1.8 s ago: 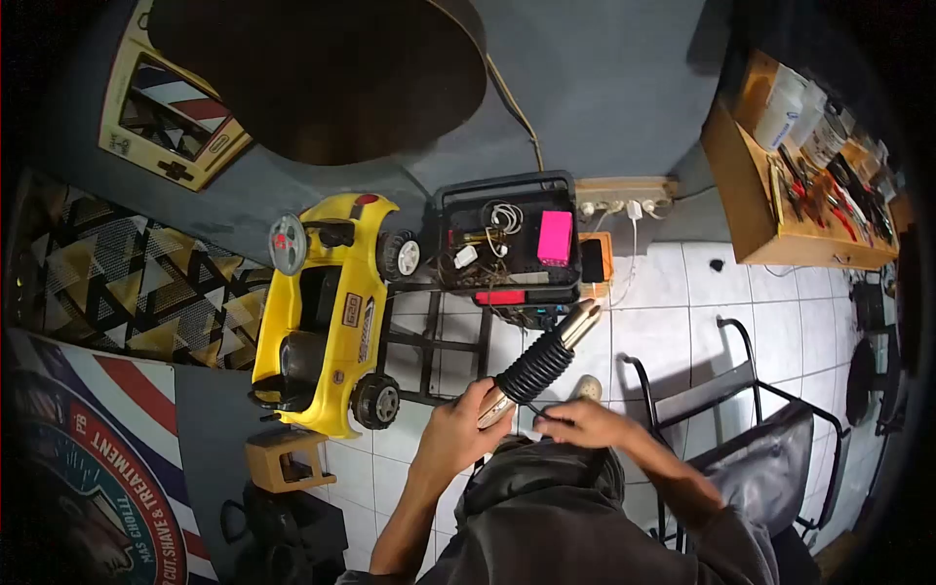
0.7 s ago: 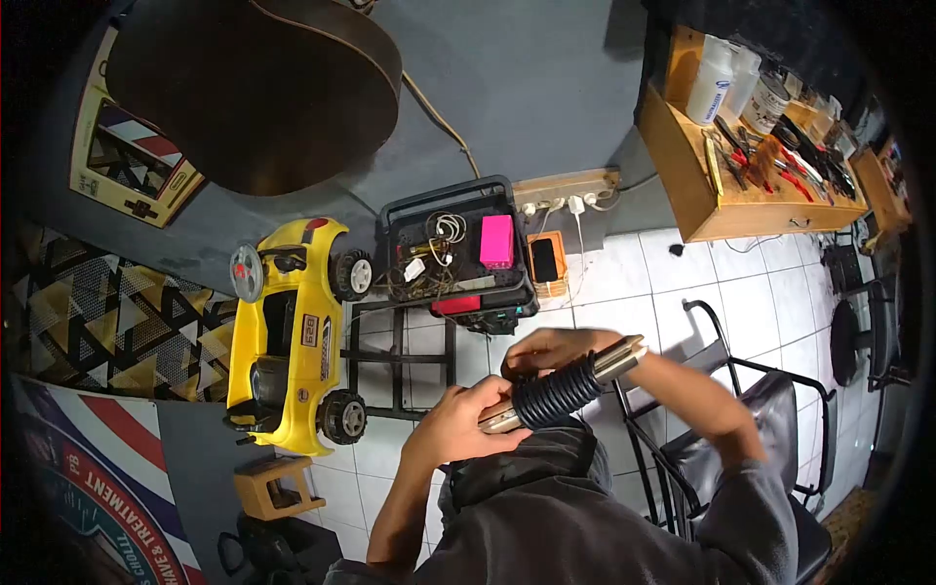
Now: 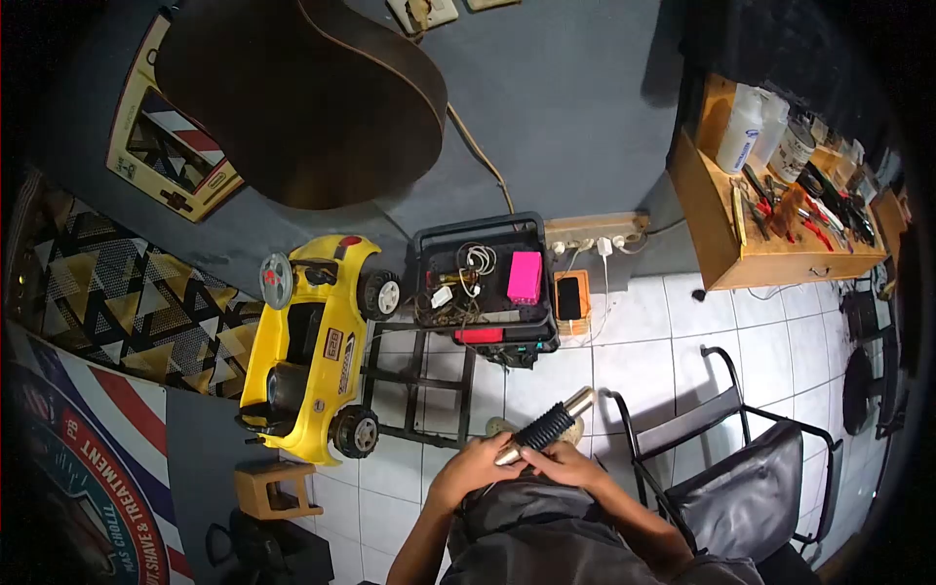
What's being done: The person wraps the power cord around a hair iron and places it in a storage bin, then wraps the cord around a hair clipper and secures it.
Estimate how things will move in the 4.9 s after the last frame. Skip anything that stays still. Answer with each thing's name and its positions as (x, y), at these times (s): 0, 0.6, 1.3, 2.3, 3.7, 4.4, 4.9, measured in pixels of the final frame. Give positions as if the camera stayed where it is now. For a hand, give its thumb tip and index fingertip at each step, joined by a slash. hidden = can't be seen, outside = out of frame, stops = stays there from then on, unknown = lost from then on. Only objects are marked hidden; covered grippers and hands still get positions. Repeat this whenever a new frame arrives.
gold hair iron with black cord: (543, 429) (602, 415) (546, 345) (435, 295) (503, 254) (506, 250) (496, 249)
gold hair clipper with red blade: (449, 276) (449, 276) (449, 276) (449, 276) (449, 276) (474, 284) (489, 282)
left hand: (522, 465)/(517, 438) (570, 443)/(571, 409) (515, 382)/(517, 349) (411, 313)/(415, 300) (484, 265)/(488, 248) (485, 253)/(487, 247) (450, 277)/(447, 266)
right hand: (524, 455)/(525, 462) (571, 425)/(564, 431) (516, 353)/(516, 368) (453, 281)/(468, 259) (474, 296)/(478, 293) (480, 310)/(485, 294) (492, 320)/(504, 298)

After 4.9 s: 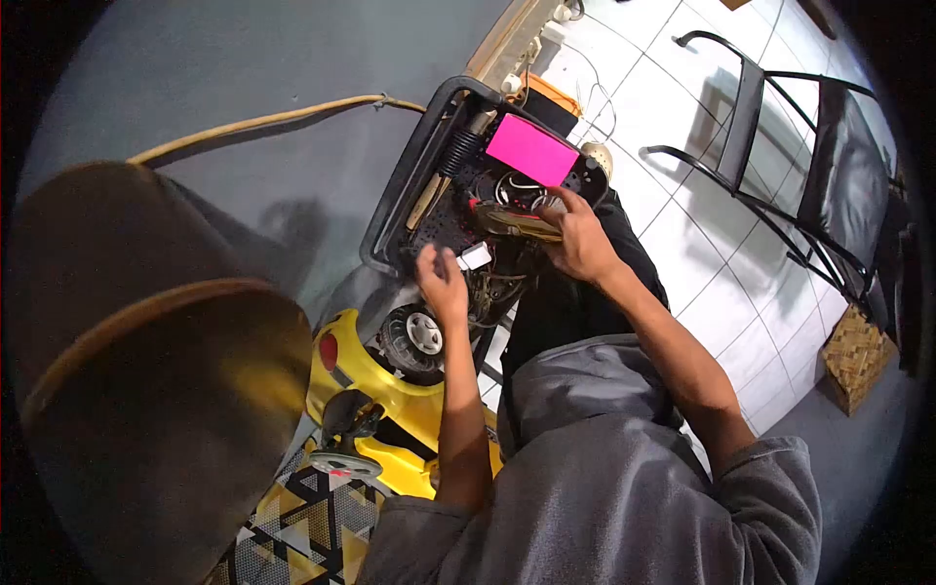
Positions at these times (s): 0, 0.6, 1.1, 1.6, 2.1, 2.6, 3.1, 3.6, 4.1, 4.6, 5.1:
gold hair clipper with red blade: (515, 221) (531, 221) (554, 236) (476, 226) (440, 285) (447, 271) stops
cream and black corded hair clipper: (536, 256) (536, 256) (536, 256) (536, 256) (536, 256) (536, 256) (536, 256) (544, 254) (499, 323) (470, 445) (699, 423)
white charger with cable: (474, 257) (475, 255) (470, 250) (478, 232) (487, 214) (487, 214) (487, 214) (490, 206) (504, 229) (485, 222) (503, 228)
left hand: (449, 250)/(427, 242) (483, 265)/(438, 273) (501, 230)/(483, 253) (494, 257)/(492, 233) (460, 287)/(450, 280) (463, 271)/(445, 279) (507, 274)/(480, 262) (539, 240)/(496, 230) (480, 301)/(496, 311) (468, 400)/(505, 381) (627, 454)/(625, 413)
right hand: (558, 246)/(541, 210) (551, 265)/(539, 250) (554, 300)/(534, 270) (491, 268)/(492, 255) (467, 326)/(482, 299) (496, 318)/(492, 290) (536, 238)/(533, 206) (570, 216)/(558, 203) (537, 187)/(513, 162) (515, 292)/(464, 275) (748, 347)/(669, 370)

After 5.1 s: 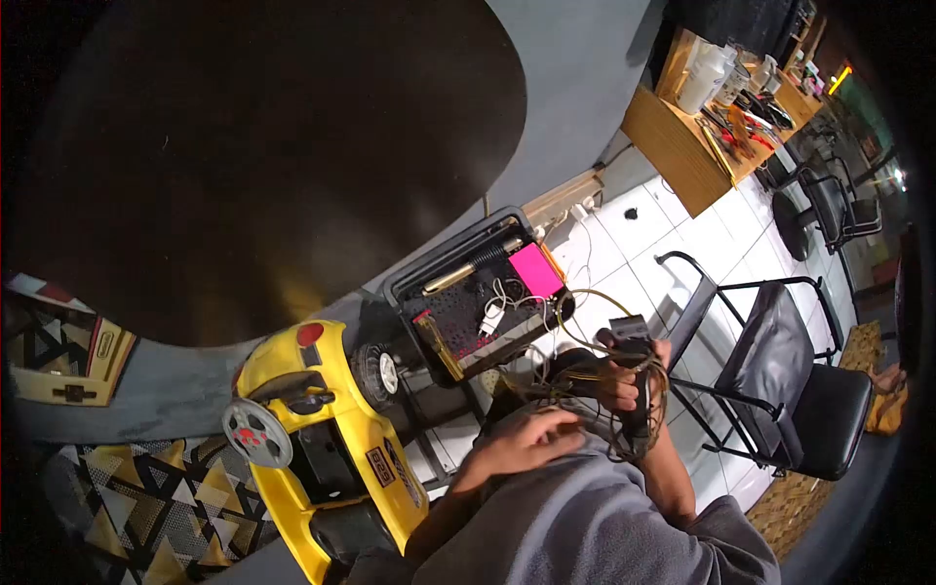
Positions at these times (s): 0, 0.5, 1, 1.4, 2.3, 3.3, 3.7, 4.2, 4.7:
cream and black corded hair clipper: (635, 383) (755, 482) (777, 512) (749, 532) hidden outside outside outside outside
left hand: (576, 436)/(571, 418) (657, 446)/(636, 417) (645, 514)/(639, 499) (600, 555)/(574, 543) outside outside outside/(674, 584) outside outside/(684, 584)
right hand: (660, 342)/(613, 345) (673, 406)/(643, 414) (718, 444)/(707, 442) (767, 469)/(750, 471) outside (698, 578)/(694, 574) (714, 567)/(709, 565) (756, 522)/(748, 522) (701, 572)/(699, 566)

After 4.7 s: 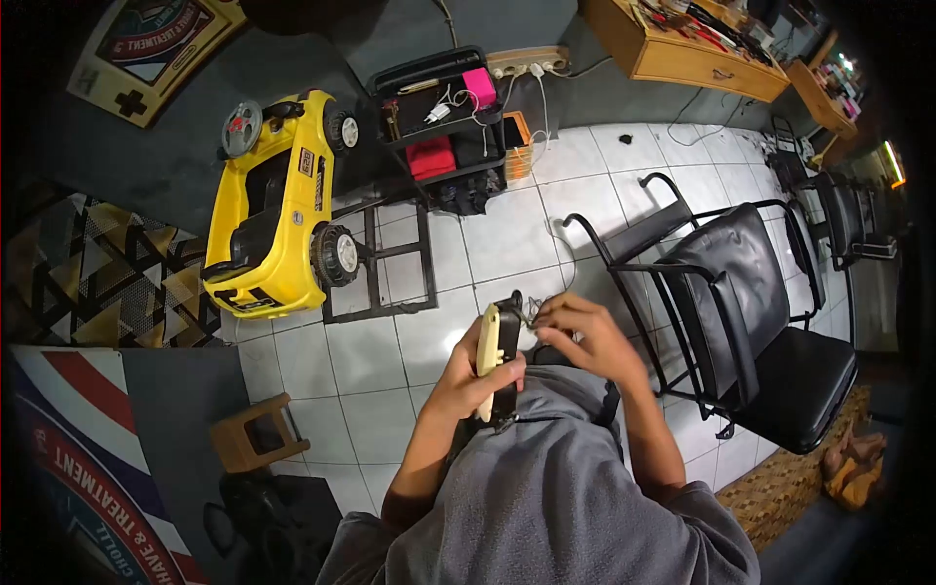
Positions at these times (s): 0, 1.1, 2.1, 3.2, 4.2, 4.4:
cream and black corded hair clipper: (497, 358) (508, 334) (495, 331) (529, 380) (477, 335) (475, 331)
left hand: (523, 368)/(513, 333) (511, 377)/(497, 351) (505, 350)/(494, 329) (503, 398)/(538, 373) (485, 350)/(482, 319) (483, 344)/(471, 314)
right hand: (548, 337)/(540, 310) (488, 375)/(495, 365) (522, 361)/(522, 358) (556, 342)/(553, 336) (569, 377)/(567, 378) (581, 376)/(584, 385)

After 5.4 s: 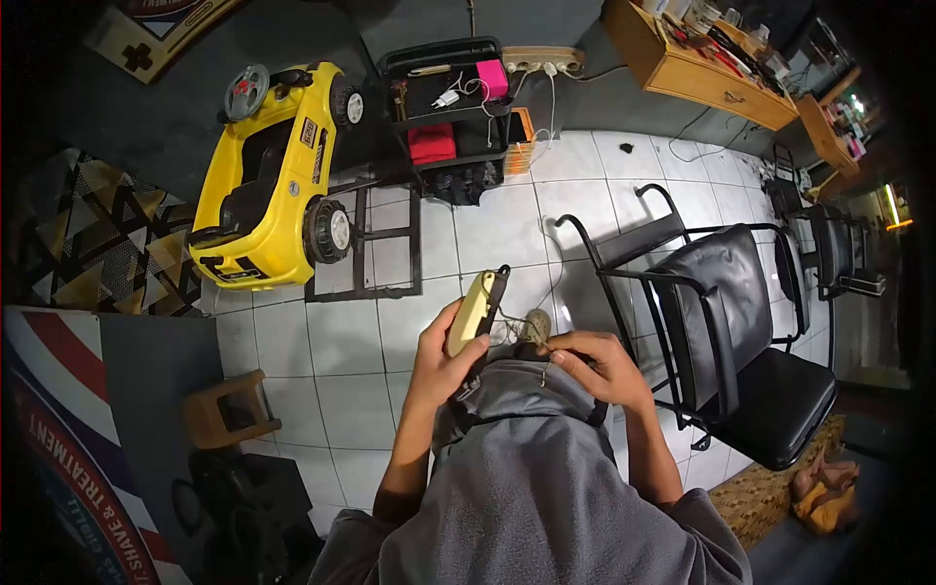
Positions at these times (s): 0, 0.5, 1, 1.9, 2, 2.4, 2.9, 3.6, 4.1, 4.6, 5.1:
cream and black corded hair clipper: (475, 317) (487, 319) (514, 341) (505, 317) (502, 326) (522, 373) (484, 320) (555, 384) (545, 373) (506, 346) (464, 324)
left hand: (484, 337)/(473, 299) (503, 341)/(484, 292) (512, 358)/(528, 318) (520, 343)/(502, 300) (516, 351)/(498, 306) (516, 400)/(525, 352) (484, 309)/(479, 295) (538, 419)/(545, 366) (545, 409)/(533, 362) (521, 371)/(501, 339) (484, 339)/(459, 311)
right hand: (555, 356)/(547, 346) (535, 374)/(528, 364) (531, 409)/(536, 404) (552, 344)/(546, 317) (572, 333)/(569, 321) (558, 287)/(561, 291) (514, 361)/(513, 320) (547, 358)/(531, 334) (537, 342)/(529, 352) (514, 341)/(508, 335) (510, 344)/(508, 350)

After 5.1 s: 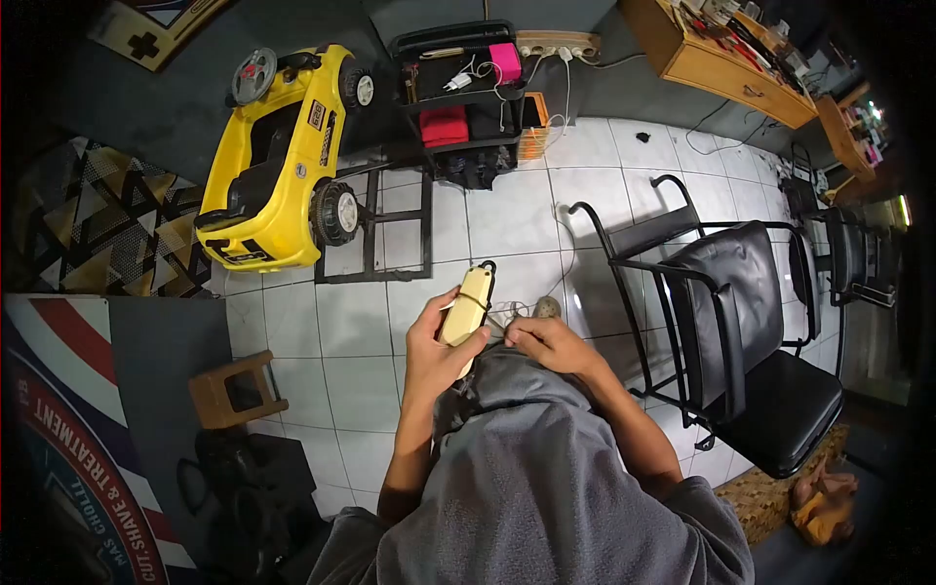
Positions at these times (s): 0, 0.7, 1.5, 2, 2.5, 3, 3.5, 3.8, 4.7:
cream and black corded hair clipper: (467, 312) (498, 344) (490, 317) (484, 297) (521, 314) (550, 347) (537, 330) (489, 297) (507, 298)
left hand: (486, 328)/(461, 298) (490, 339)/(501, 315) (475, 315)/(487, 278) (490, 309)/(476, 285) (519, 336)/(513, 298) (542, 370)/(555, 326) (534, 355)/(535, 294) (490, 317)/(472, 268) (529, 320)/(508, 270)
right hand: (513, 334)/(511, 340) (544, 352)/(534, 337) (536, 329)/(527, 315) (544, 331)/(541, 324) (572, 349)/(576, 334) (560, 258)/(566, 257) (559, 323)/(555, 333) (577, 304)/(579, 297) (612, 257)/(607, 249)

